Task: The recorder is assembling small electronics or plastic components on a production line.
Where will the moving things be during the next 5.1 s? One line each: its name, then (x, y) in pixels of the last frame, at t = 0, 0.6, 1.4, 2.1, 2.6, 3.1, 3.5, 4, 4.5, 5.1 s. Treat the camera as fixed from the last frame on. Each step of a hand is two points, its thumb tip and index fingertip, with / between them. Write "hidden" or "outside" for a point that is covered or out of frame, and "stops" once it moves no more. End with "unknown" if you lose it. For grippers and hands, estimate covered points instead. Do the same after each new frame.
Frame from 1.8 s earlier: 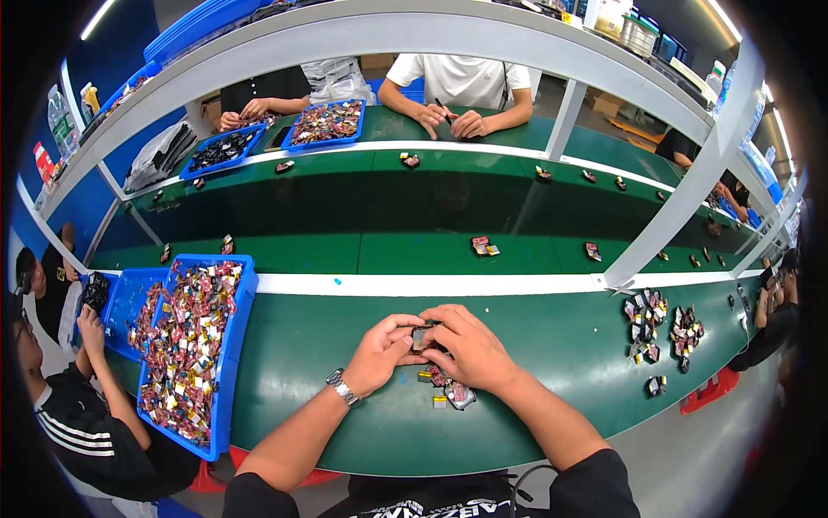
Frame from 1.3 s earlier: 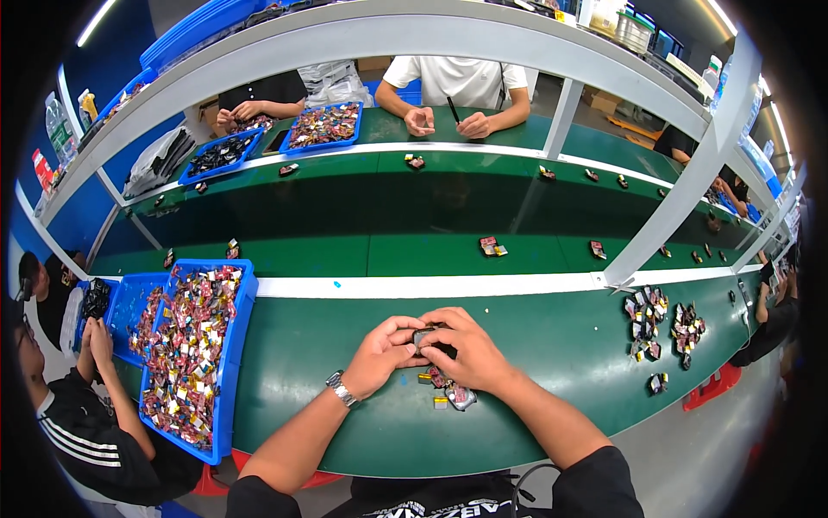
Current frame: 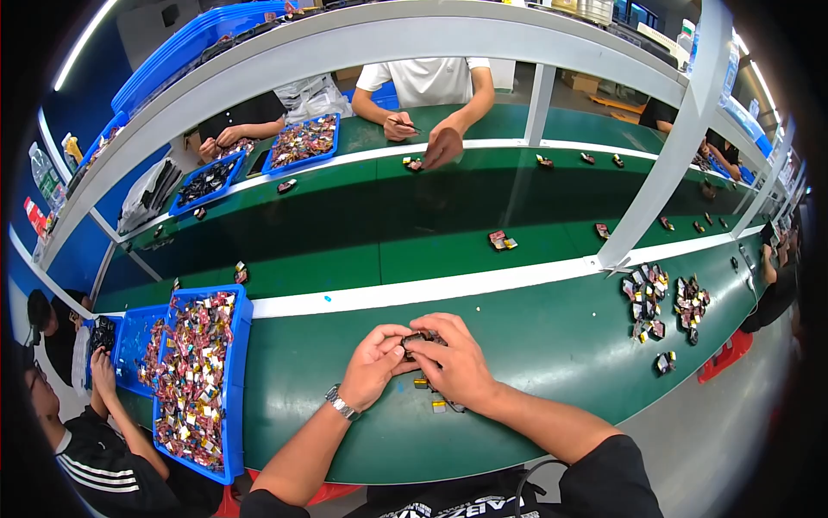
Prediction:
black casing with red circuit board and battery: (415, 344) (421, 343) (411, 343) (411, 343) (399, 344) (397, 349) (387, 347) (432, 260) (439, 282) (439, 282)
black casing with red circuit board and battery: (241, 275) (241, 275) (241, 275) (241, 275) (241, 275) (241, 275) (241, 275) (241, 275) (295, 301) (331, 400)
left hand: (400, 348)/(408, 331) (398, 349)/(404, 331) (394, 346)/(400, 332) (398, 345)/(402, 331) (399, 342)/(406, 328) (404, 343)/(409, 329) (401, 337)/(404, 322) (335, 290)/(319, 280) (320, 266)/(302, 261) (393, 324)/(388, 288)
right hand: (418, 355)/(411, 345) (415, 356)/(410, 345) (419, 354)/(411, 344) (418, 356)/(408, 343) (418, 352)/(411, 342) (422, 348)/(418, 341) (413, 349)/(409, 335) (429, 259)/(432, 246) (446, 287)/(444, 271) (407, 324)/(398, 307)

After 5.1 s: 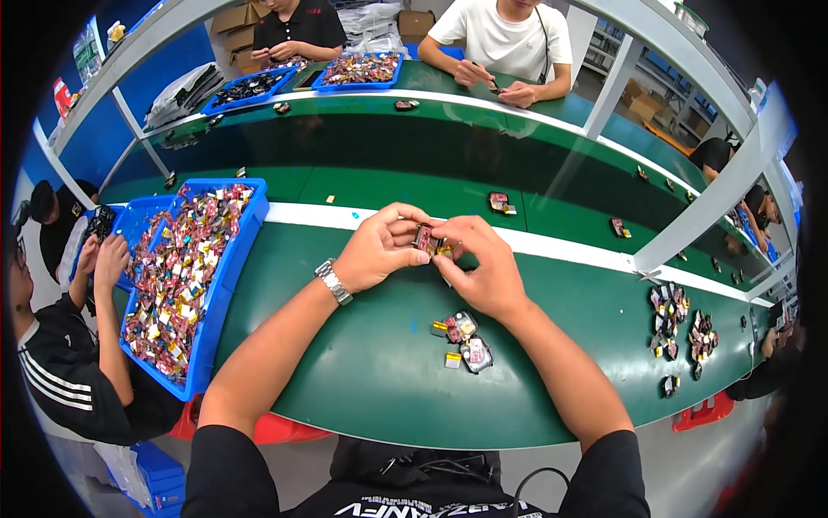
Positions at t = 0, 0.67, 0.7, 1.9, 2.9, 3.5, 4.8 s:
black casing with red circuit board and battery: (428, 241) (445, 230) (448, 229) (470, 245) (480, 255) (505, 242) (567, 272)
left hand: (426, 257)/(429, 218) (423, 232)/(441, 224) (423, 234)/(439, 224) (433, 257)/(444, 235) (429, 252)/(432, 246) (417, 239)/(425, 233) (406, 237)/(410, 221)
right hand: (441, 261)/(437, 239) (446, 261)/(437, 240) (446, 261)/(437, 240) (445, 262)/(445, 258) (440, 264)/(438, 261) (434, 259)/(432, 249) (418, 255)/(418, 251)

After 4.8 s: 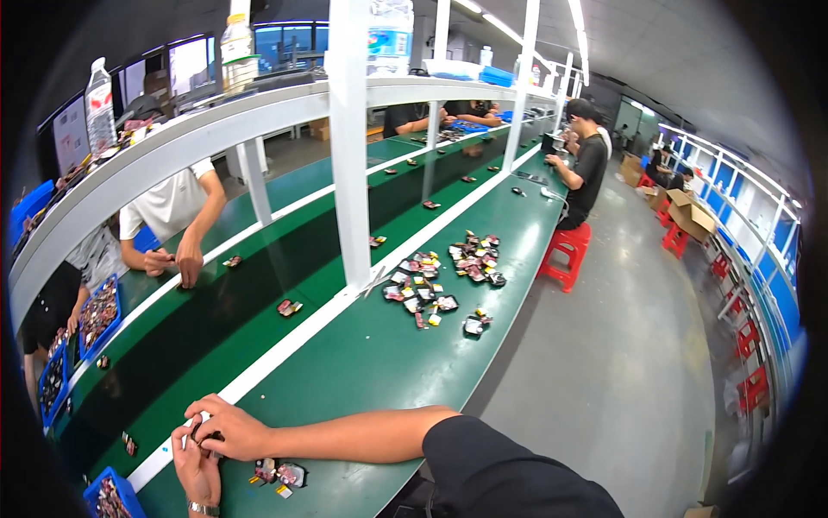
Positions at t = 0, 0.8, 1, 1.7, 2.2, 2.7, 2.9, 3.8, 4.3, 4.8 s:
black casing with red circuit board and battery: (198, 431) (195, 433) (195, 432) (199, 432) (198, 430) (199, 431) (182, 436) (186, 444) (193, 446) (196, 443)
left hand: (192, 441)/(186, 428) (188, 444)/(182, 429) (188, 445)/(182, 428) (189, 446)/(184, 425) (187, 442)/(183, 424) (188, 443)/(185, 426) (187, 447)/(183, 432) (194, 438)/(196, 423) stops
right hand: (207, 447)/(206, 444) (206, 450)/(204, 449) (206, 449)/(204, 447) (209, 450)/(205, 448) (207, 448)/(204, 446) (209, 446)/(204, 447) (205, 454)/(192, 449) (217, 436)/(204, 431) stops

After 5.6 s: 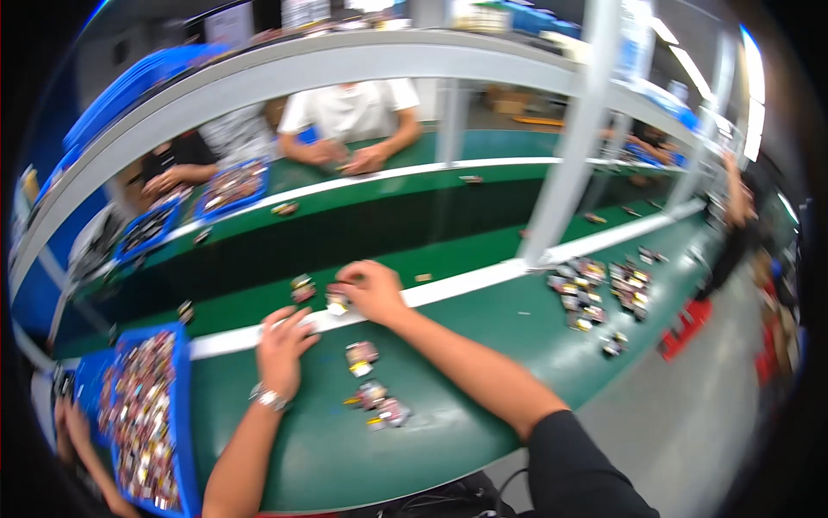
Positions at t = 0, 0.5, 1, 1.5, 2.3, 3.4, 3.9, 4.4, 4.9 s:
black casing with red circuit board and battery: (338, 297) (409, 257) stops
black casing with red circuit board and battery: (303, 290) (304, 287) (305, 284) (310, 344) (318, 340) (324, 340) stops
left hand: (297, 327)/(293, 313) (288, 331)/(289, 324) (257, 318)/(261, 315) (291, 339)/(301, 335) (313, 343)/(317, 326) (320, 345)/(323, 328) (323, 352)/(324, 331) (317, 345)/(322, 332) (316, 346)/(319, 332)
right hand: (341, 287)/(341, 280) (296, 307)/(307, 282) (308, 295)/(308, 277) (323, 354)/(304, 326) (333, 353)/(323, 341) (339, 349)/(337, 343) (337, 353)/(335, 350) (332, 352)/(328, 346) (329, 352)/(321, 344)

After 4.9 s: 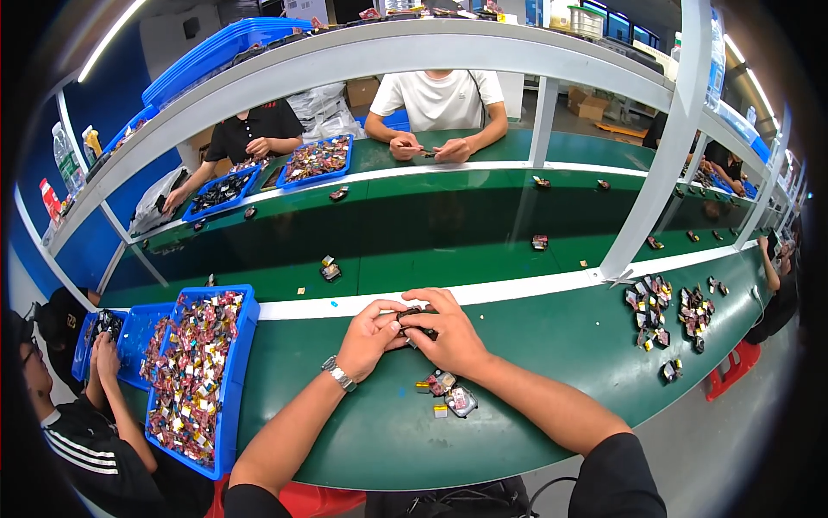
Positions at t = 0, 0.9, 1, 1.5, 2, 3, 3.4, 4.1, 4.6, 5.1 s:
black casing with red circuit board and battery: (410, 320) (312, 360) (314, 358) (325, 336) (385, 310) (381, 316) (391, 325) (443, 268) (515, 263) (515, 263)
black casing with red circuit board and battery: (330, 269) (330, 269) (330, 269) (330, 269) (330, 269) (330, 269) (330, 269) (330, 269) (396, 270) (378, 322)
left hand: (397, 324)/(402, 310) (415, 313)/(427, 296) (416, 313)/(427, 296) (400, 314)/(412, 302) (404, 319)/(412, 305) (403, 319)/(412, 307) (403, 319)/(410, 312) (401, 315)/(407, 305) (434, 364)/(439, 355) (439, 364)/(441, 359)
right hand: (411, 331)/(404, 322) (431, 321)/(419, 312) (431, 320)/(420, 312) (412, 330)/(407, 315) (420, 322)/(415, 313) (419, 324)/(414, 315) (415, 318)/(415, 307) (465, 248)/(465, 246) (406, 273)/(421, 252) (432, 305)/(434, 269)

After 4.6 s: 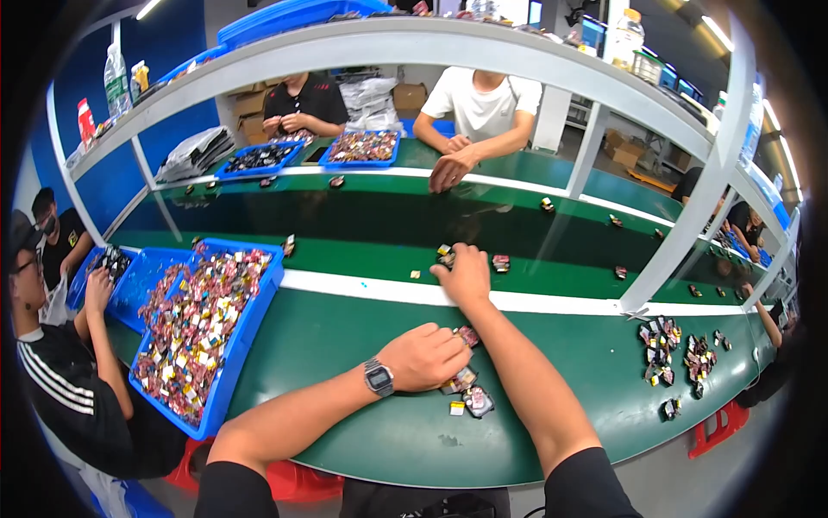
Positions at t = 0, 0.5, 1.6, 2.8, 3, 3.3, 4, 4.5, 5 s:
black casing with red circuit board and battery: (448, 256) (473, 287) (440, 318) (439, 321) (438, 321) (436, 321) (435, 318) stops
black casing with red circuit board and battery: (466, 337) (468, 335) (460, 376) stops
left hand: (457, 360)/(464, 352) (462, 361)/(466, 356) (435, 315)/(444, 300) (433, 316)/(445, 304) (433, 316)/(444, 305) (433, 316)/(444, 305) (433, 313)/(440, 303) (432, 312)/(440, 301) (429, 309)/(435, 298)
right hand: (440, 270)/(459, 253) (463, 304)/(472, 270) (452, 329)/(450, 320) (445, 328)/(446, 320) (444, 329)/(446, 320) (445, 330)/(446, 322) (445, 325)/(444, 317) (443, 325)/(441, 317) (439, 324)/(435, 313)

